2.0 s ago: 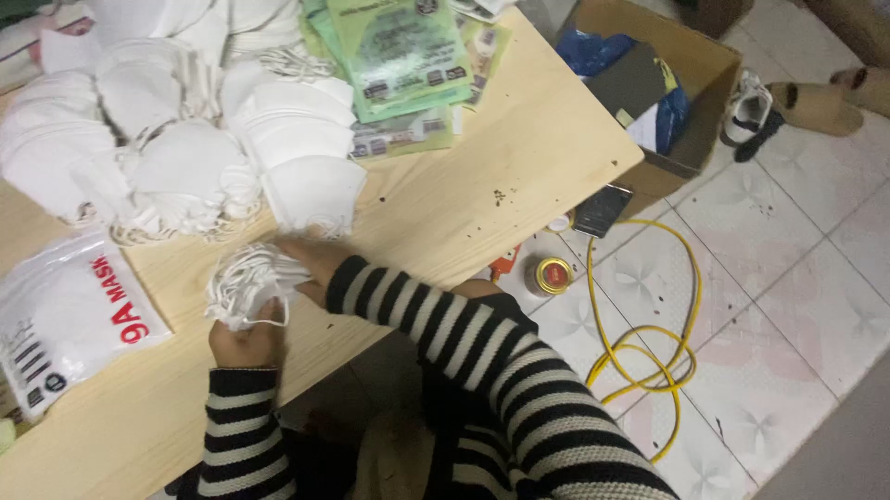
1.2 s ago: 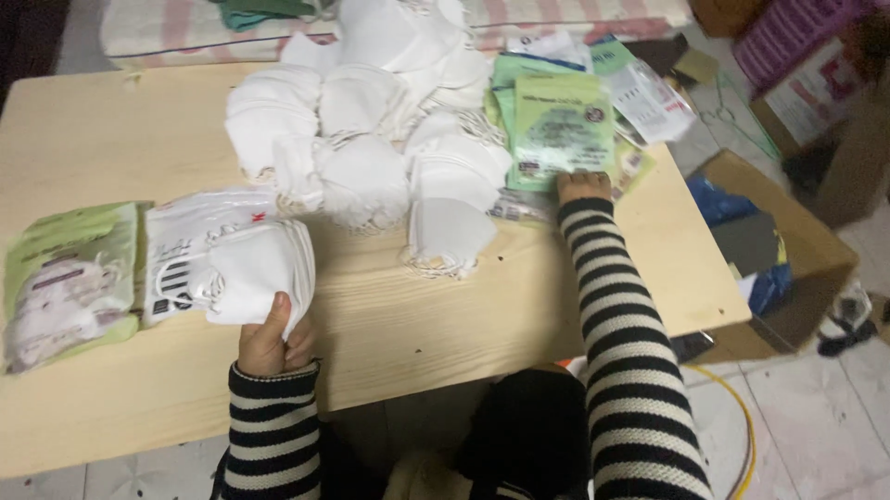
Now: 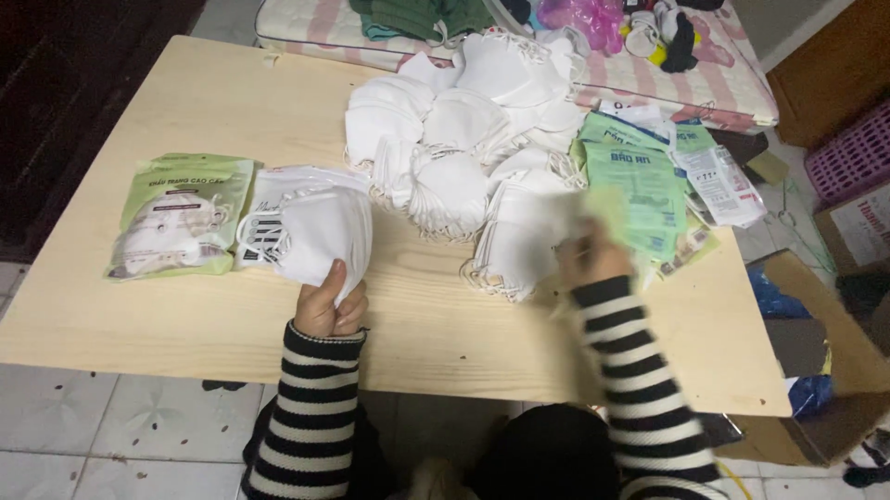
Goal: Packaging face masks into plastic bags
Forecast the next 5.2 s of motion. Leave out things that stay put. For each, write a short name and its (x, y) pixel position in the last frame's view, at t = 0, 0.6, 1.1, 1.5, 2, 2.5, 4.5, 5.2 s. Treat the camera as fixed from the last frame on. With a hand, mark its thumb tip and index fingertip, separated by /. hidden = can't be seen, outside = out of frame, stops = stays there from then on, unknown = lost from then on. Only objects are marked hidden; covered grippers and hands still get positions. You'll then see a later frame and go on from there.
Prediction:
stack of white face masks: (320, 236) (418, 341) (575, 332) (572, 325) (456, 329) (436, 316) (276, 214) (278, 210)
light green printed mask bag: (587, 229) (450, 290) (418, 304) (395, 301) (390, 298) (397, 293) (281, 206) (269, 201)
left hand: (341, 259)/(348, 241) (413, 369)/(400, 364) (509, 291)/(477, 259) (477, 323)/(461, 259) (447, 327)/(446, 317) (394, 300)/(392, 311) (271, 271)/(280, 226) (447, 283)/(454, 272)
right hand: (569, 244)/(580, 223) (495, 359)/(441, 321) (550, 331)/(558, 331) (562, 336)/(568, 330) (450, 339)/(457, 313) (440, 333)/(451, 320) outside (504, 260)/(527, 232)

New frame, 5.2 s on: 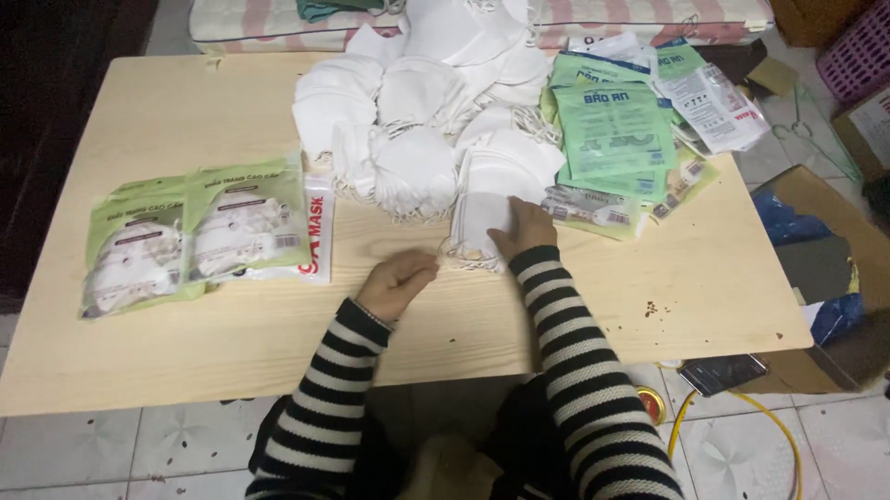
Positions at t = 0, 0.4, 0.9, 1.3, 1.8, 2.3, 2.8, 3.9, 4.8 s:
stack of white face masks: hidden hidden (480, 221) (451, 255) (435, 288) (415, 270) (425, 280) (438, 285) (436, 288)
left hand: (430, 269)/(437, 256) (420, 266)/(426, 253) (421, 266)/(423, 253) (425, 253)/(422, 231) (415, 261)/(420, 251) (385, 252)/(392, 247) (403, 255)/(414, 266) (411, 255)/(421, 243) (411, 254)/(418, 248)
right hand: (492, 232)/(513, 199) (494, 226)/(510, 216) (505, 219)/(502, 200) (462, 239)/(459, 228) (494, 230)/(517, 195) (477, 224)/(481, 209) (430, 271)/(437, 260) (490, 227)/(500, 206) (445, 251)/(449, 240)

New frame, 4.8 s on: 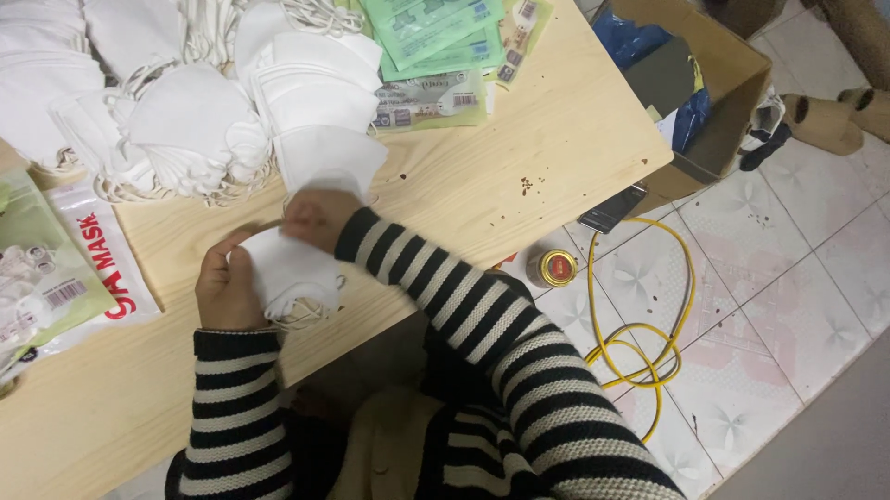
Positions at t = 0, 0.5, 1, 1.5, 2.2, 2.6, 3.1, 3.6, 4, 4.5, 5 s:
left hand: (240, 247)/(247, 236) (245, 253)/(231, 229) (244, 253)/(244, 237) (241, 255)/(240, 235) (226, 248)/(223, 225) (246, 249)/(226, 223) (266, 257)/(259, 226) (233, 236)/(259, 237) (251, 248)/(263, 247) (250, 248)/(266, 245) (234, 241)/(263, 243)
right hand: (287, 222)/(288, 207) (331, 189)/(338, 126) (333, 173)/(330, 132) (338, 154)/(333, 151) (305, 218)/(308, 206) (306, 201)/(314, 187) (345, 167)/(349, 130) (316, 186)/(316, 176) (304, 194)/(308, 184) (337, 162)/(338, 142) (307, 215)/(311, 201)

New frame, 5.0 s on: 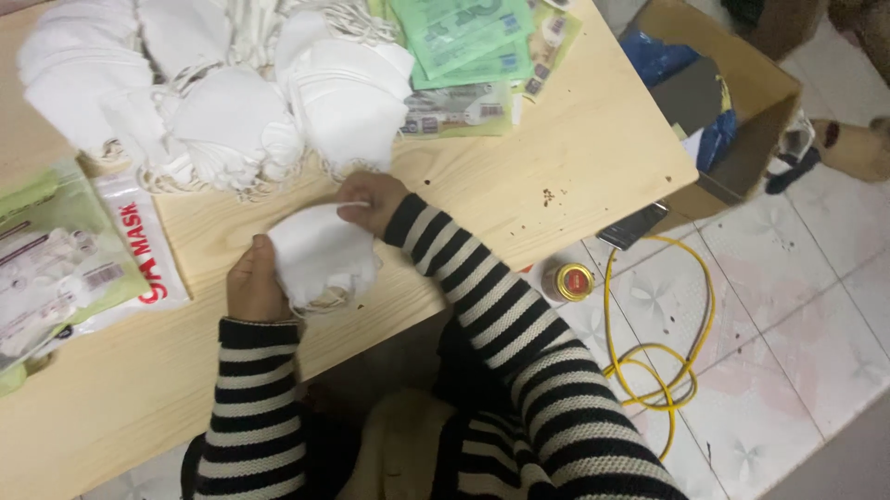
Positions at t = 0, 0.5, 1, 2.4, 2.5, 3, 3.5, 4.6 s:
left hand: (265, 234)/(291, 237) (288, 242)/(294, 239) (288, 244)/(300, 245) (281, 237)/(280, 224) (284, 240)/(278, 219) (292, 245)/(298, 230) (247, 230)/(284, 229) (292, 236)/(301, 229)
right hand: (335, 213)/(339, 199) (372, 148)/(379, 113) (366, 154)/(390, 85) (342, 177)/(352, 160) (359, 141)/(365, 119) (388, 115)/(385, 100) (364, 193)/(358, 177) (351, 208)/(349, 200)

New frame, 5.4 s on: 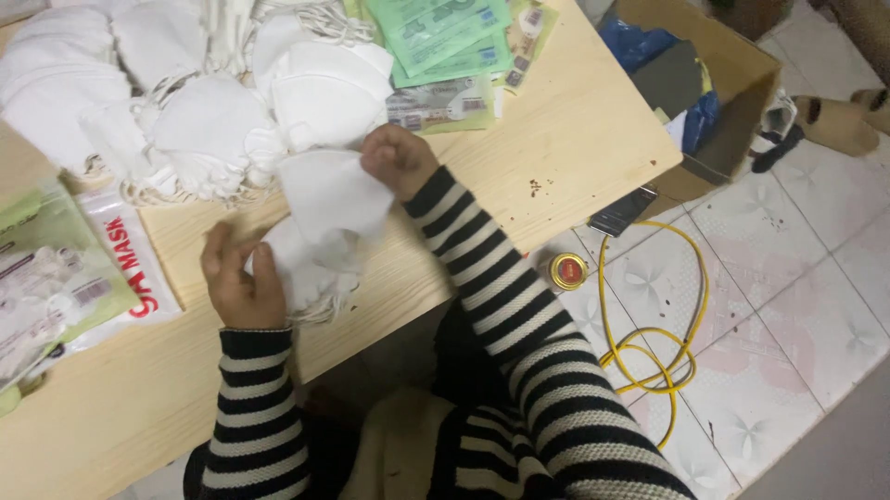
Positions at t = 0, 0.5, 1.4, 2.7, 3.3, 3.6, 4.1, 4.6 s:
stack of white face masks: (309, 271) (321, 251) (240, 250) (290, 256) (318, 253) (295, 265) (321, 257) (318, 251)
small stack of white face masks: hidden hidden (329, 253) (356, 157) stops
left hand: (258, 243)/(259, 242) (246, 234)/(269, 226) (186, 244)/(197, 226) (251, 238)/(255, 223) (263, 236)/(282, 231) (258, 237)/(275, 227) (280, 235)/(285, 218) (275, 245)/(276, 225)
right hand: (365, 148)/(360, 148) (339, 203)/(339, 194) (328, 239)/(320, 200) (351, 184)/(356, 167) (331, 212)/(337, 198) (343, 180)/(346, 168) (325, 227)/(327, 211) (368, 170)/(384, 130)

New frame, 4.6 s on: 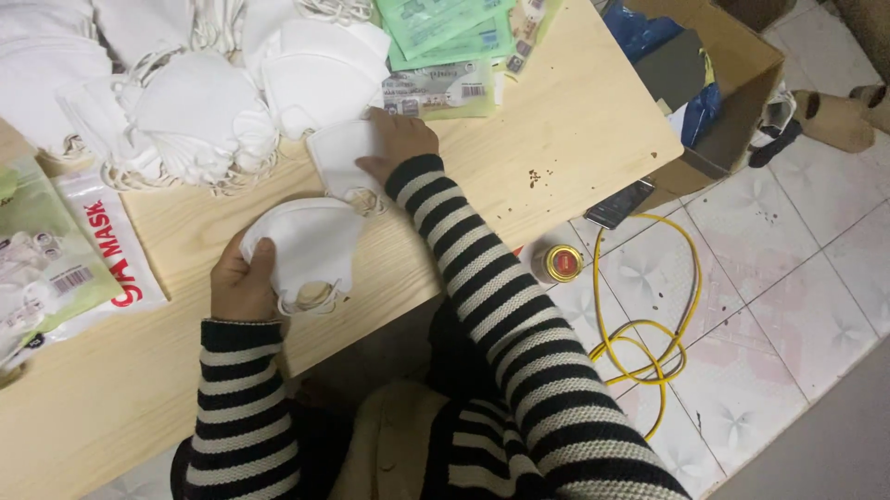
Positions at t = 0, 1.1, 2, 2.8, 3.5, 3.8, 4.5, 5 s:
left hand: (261, 240)/(262, 219) (251, 238)/(257, 223) (254, 233)/(265, 222) (259, 237)/(265, 222) (248, 234)/(257, 224) (264, 232)/(271, 222) (267, 243)/(237, 204) (263, 233)/(267, 222)
right hand: (359, 161)/(375, 120) (331, 152)/(328, 144) (300, 207)/(299, 200) (354, 164)/(360, 115) (307, 192)/(308, 182) (294, 217)/(300, 208) (356, 161)/(367, 111) (350, 143)/(356, 127)

